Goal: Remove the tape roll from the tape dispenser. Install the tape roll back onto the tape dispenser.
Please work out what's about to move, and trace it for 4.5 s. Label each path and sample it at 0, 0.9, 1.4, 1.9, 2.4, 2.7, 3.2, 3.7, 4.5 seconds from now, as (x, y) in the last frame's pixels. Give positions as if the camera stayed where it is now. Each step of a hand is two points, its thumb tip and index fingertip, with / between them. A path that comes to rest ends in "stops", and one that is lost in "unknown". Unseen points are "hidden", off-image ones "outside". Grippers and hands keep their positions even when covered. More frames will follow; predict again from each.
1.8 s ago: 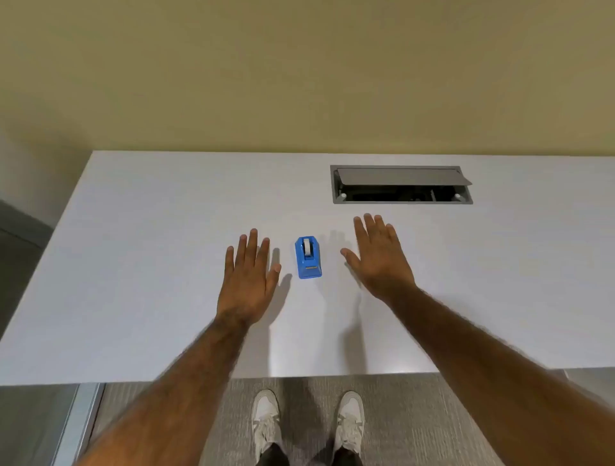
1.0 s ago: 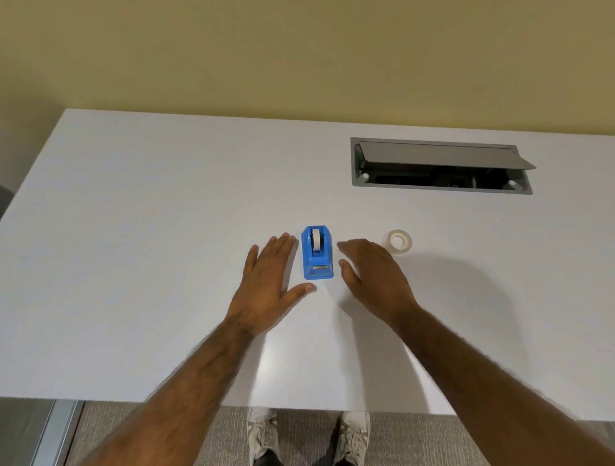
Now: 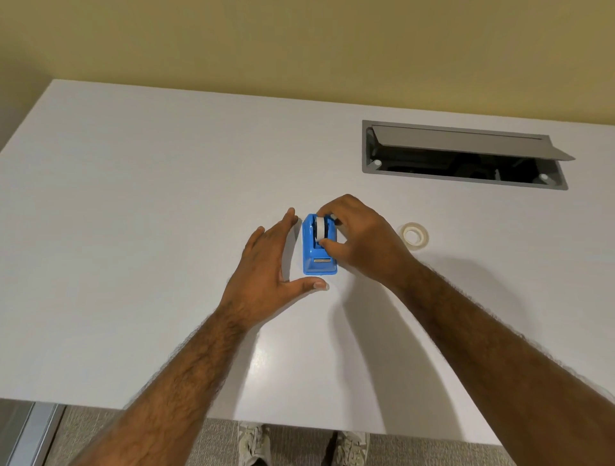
small white tape roll: (321, 229) (328, 213) (320, 215) (323, 215) (299, 194) (316, 189) (323, 184) stops
black tape spindle: (325, 230) (323, 214) (315, 217) (319, 217) (343, 218) (347, 223) (354, 228) (332, 231) (316, 226)
left hand: (327, 281)/(293, 211) (309, 236)/(302, 211) (317, 229)/(308, 217) (324, 227)/(313, 212) (304, 206)/(297, 172) (319, 195)/(312, 172) (309, 183)/(319, 176) (322, 236)/(326, 220) (311, 227)/(313, 216)
right hand: (321, 241)/(323, 214) (322, 228)/(325, 198) (333, 227)/(323, 200) (331, 223)/(327, 207) (349, 223)/(343, 206) (353, 230)/(348, 213) (360, 233)/(357, 218) (336, 241)/(339, 224) (385, 235)/(383, 215)

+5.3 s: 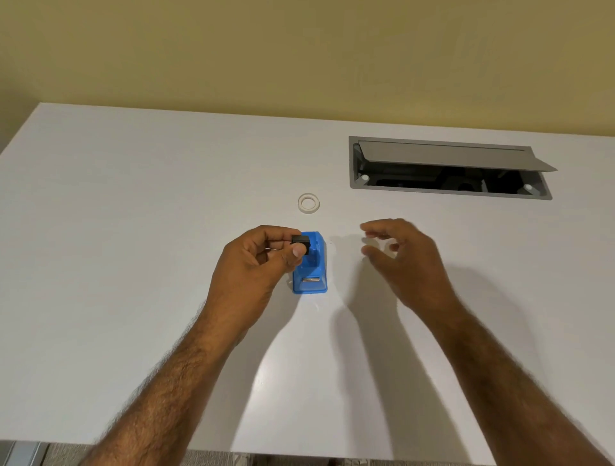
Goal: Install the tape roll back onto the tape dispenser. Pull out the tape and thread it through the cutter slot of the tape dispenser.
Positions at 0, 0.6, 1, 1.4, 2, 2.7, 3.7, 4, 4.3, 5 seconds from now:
larger clear tape roll: (393, 249) (406, 251) (359, 231) (308, 245) (305, 246) (298, 242) stops
left hand: (298, 246)/(300, 236) (305, 247)/(306, 234) (295, 246)/(294, 227) (304, 253)/(304, 235) (305, 252)/(304, 238) (301, 251)/(302, 238) (310, 293)/(289, 226) (310, 292)/(289, 228) (311, 291)/(289, 229) (304, 276)/(288, 228)
right hand: (369, 247)/(366, 227) (401, 258)/(391, 240) (355, 245)/(357, 211) (324, 260)/(322, 222) (319, 258)/(317, 223) (313, 263)/(310, 220) (310, 253)/(308, 220) (308, 255)/(308, 224) (307, 256)/(307, 226) (304, 251)/(305, 224)

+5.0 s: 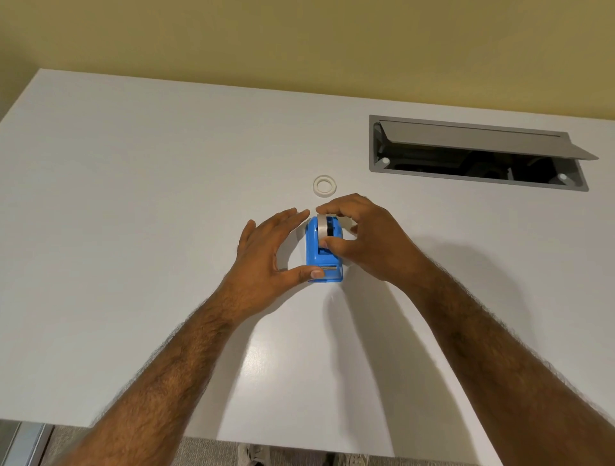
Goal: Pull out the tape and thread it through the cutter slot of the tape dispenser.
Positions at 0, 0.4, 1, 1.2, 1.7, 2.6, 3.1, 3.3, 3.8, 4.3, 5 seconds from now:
left hand: (320, 264)/(304, 212) (316, 241)/(313, 207) (324, 243)/(318, 209) (323, 240)/(317, 210) (326, 248)/(316, 214) (329, 245)/(323, 212) (329, 249)/(322, 211) (330, 251)/(323, 215) (330, 248)/(321, 215) stops
right hand: (320, 237)/(322, 208) (320, 239)/(325, 217) (330, 230)/(330, 210) (335, 230)/(333, 215) (339, 235)/(336, 216) (337, 247)/(335, 227) (327, 227)/(339, 221) (325, 235)/(335, 223) (324, 235)/(334, 221) (325, 223)/(330, 221) (330, 212)/(331, 216)

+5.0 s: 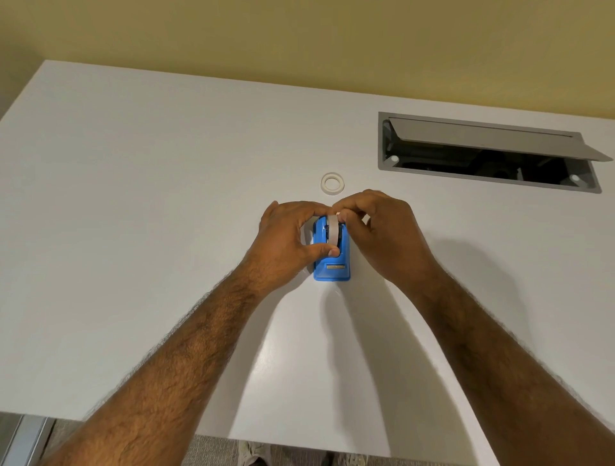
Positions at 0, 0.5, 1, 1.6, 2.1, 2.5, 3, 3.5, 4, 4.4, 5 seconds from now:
left hand: (339, 243)/(328, 209) (339, 244)/(328, 211) (339, 245)/(330, 210) (338, 243)/(328, 212) (338, 245)/(332, 211) (339, 246)/(332, 211) (340, 245)/(331, 209) (334, 291)/(319, 207) (336, 279)/(320, 209) stops
right hand: (340, 210)/(341, 213) (334, 216)/(339, 213) (344, 211)/(344, 213) (331, 209)/(337, 212) (331, 220)/(335, 214) (333, 212)/(339, 212) (336, 213)/(339, 214) (334, 223)/(342, 226) (332, 256)/(343, 256) (334, 272)/(345, 269) (347, 244)/(353, 258)

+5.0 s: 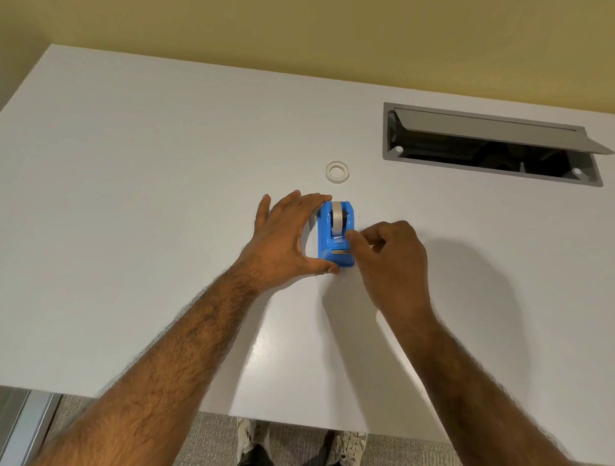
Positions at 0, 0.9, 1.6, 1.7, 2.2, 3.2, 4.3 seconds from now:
right hand: (352, 230)/(357, 244) (349, 240)/(351, 251) (335, 234)/(343, 242) (341, 235)/(343, 242) (336, 239)/(335, 250) (348, 256)/(351, 258) (338, 249)/(330, 257)

